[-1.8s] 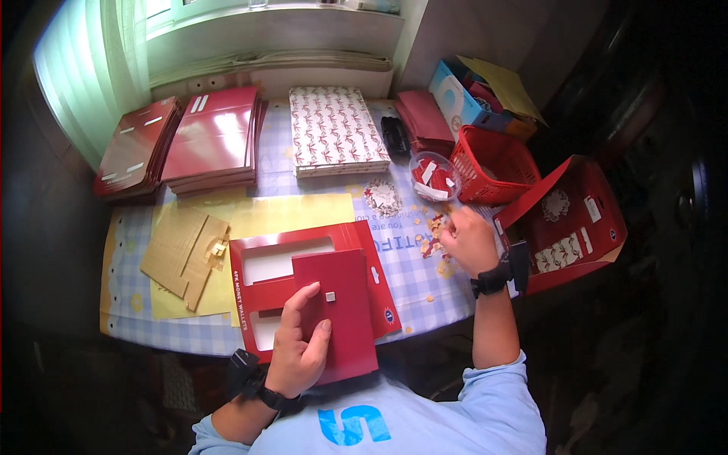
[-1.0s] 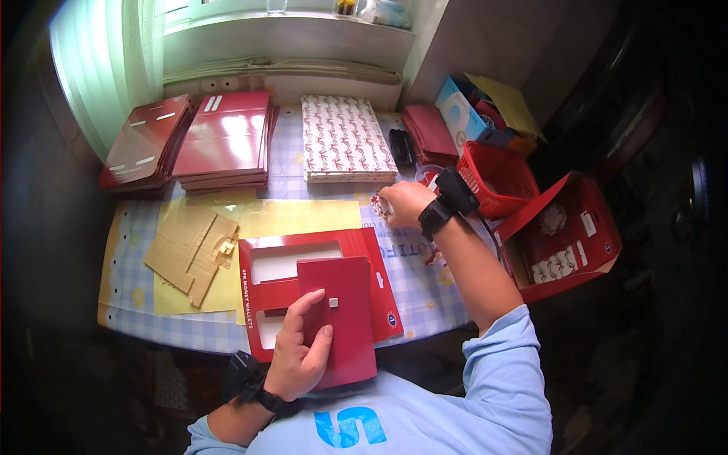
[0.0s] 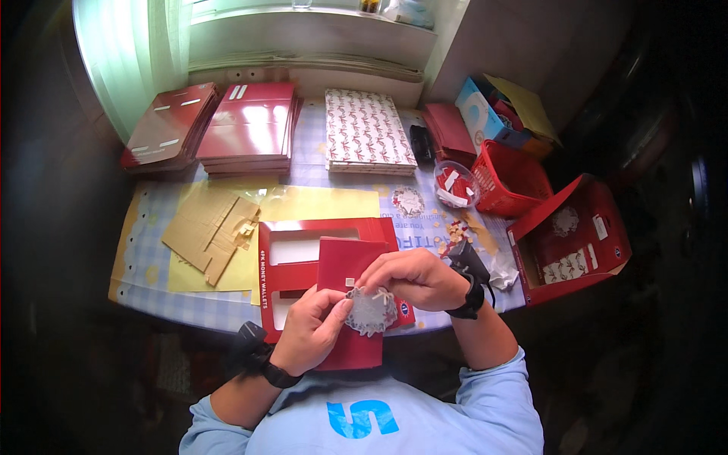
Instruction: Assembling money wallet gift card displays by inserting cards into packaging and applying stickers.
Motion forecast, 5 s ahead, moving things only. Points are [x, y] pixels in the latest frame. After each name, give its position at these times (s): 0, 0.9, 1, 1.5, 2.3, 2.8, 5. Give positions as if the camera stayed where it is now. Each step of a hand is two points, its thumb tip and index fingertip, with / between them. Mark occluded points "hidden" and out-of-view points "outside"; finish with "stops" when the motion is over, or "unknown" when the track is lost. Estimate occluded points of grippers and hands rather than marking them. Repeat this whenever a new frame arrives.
dark red money wallet cards: [350, 298] [347, 311] [353, 314] [353, 314] [378, 335] [380, 309] [445, 305]
white paper wreath ornament: [370, 309] [370, 299] [361, 301] [350, 300] [383, 335] [384, 316] [454, 311]
red two-window packaging box: [312, 275] [312, 275] [312, 275] [312, 275] [312, 275] [312, 275] [338, 322]
left hand: [350, 307]/[351, 304] [341, 329]/[339, 314] [344, 336]/[344, 307] [339, 339]/[327, 271] [341, 359]/[359, 286] [346, 321]/[346, 309] [313, 339]/[336, 309]
right hand: [387, 289]/[368, 292] [369, 331]/[373, 286] [364, 333]/[365, 291] [356, 328]/[353, 292] [394, 337]/[378, 313] [409, 311]/[411, 295] [465, 310]/[454, 296]

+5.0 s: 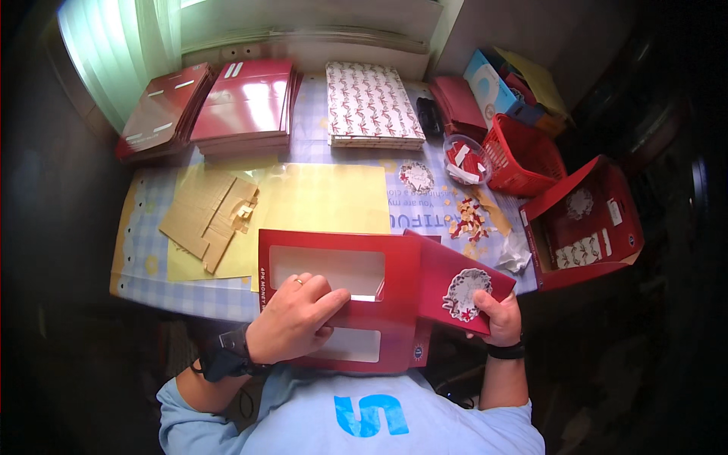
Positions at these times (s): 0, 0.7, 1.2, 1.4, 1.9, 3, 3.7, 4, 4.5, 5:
dark red money wallet cards: [457, 287] [416, 311] [400, 318] [375, 323] [351, 324] [338, 324] [358, 323] [341, 287] [337, 261] [341, 254]
white paper wreath ornament: [468, 295] [449, 317] [420, 324] [398, 328] [374, 329] [355, 330] [380, 326] [362, 287] [353, 263] [360, 253]
red two-window packaging box: [345, 305] [362, 324] [367, 331] [374, 337] [352, 334] [347, 335] [362, 336] [348, 320] [346, 300] [349, 295]
left hand: [318, 323]/[342, 292] [335, 347]/[361, 324] [339, 351]/[366, 333] [356, 358]/[379, 346] [277, 308]/[263, 261] [269, 308]/[261, 246] [295, 319]/[282, 269] [287, 301]/[250, 256] [307, 318]/[327, 280] [323, 325]/[319, 270]
right hand: [479, 292]/[467, 277] [453, 316]/[444, 297] [451, 331]/[438, 312] [427, 339]/[412, 320] [407, 344]/[388, 324] [391, 355]/[377, 323] [413, 340]/[405, 313] [423, 296]/[414, 271] [363, 305]/[340, 275] [352, 321]/[343, 269]

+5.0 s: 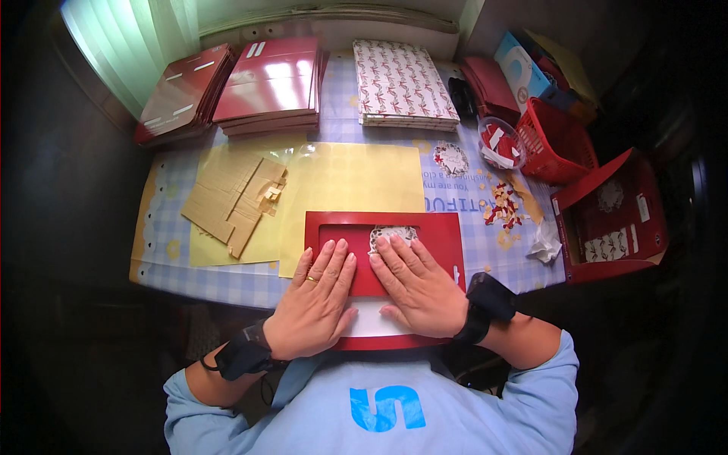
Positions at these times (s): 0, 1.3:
red two-window packaging box: [380, 284] [385, 271]
left hand: [352, 315]/[350, 259] [360, 290]/[367, 266]
right hand: [381, 311]/[375, 258] [453, 260]/[455, 228]

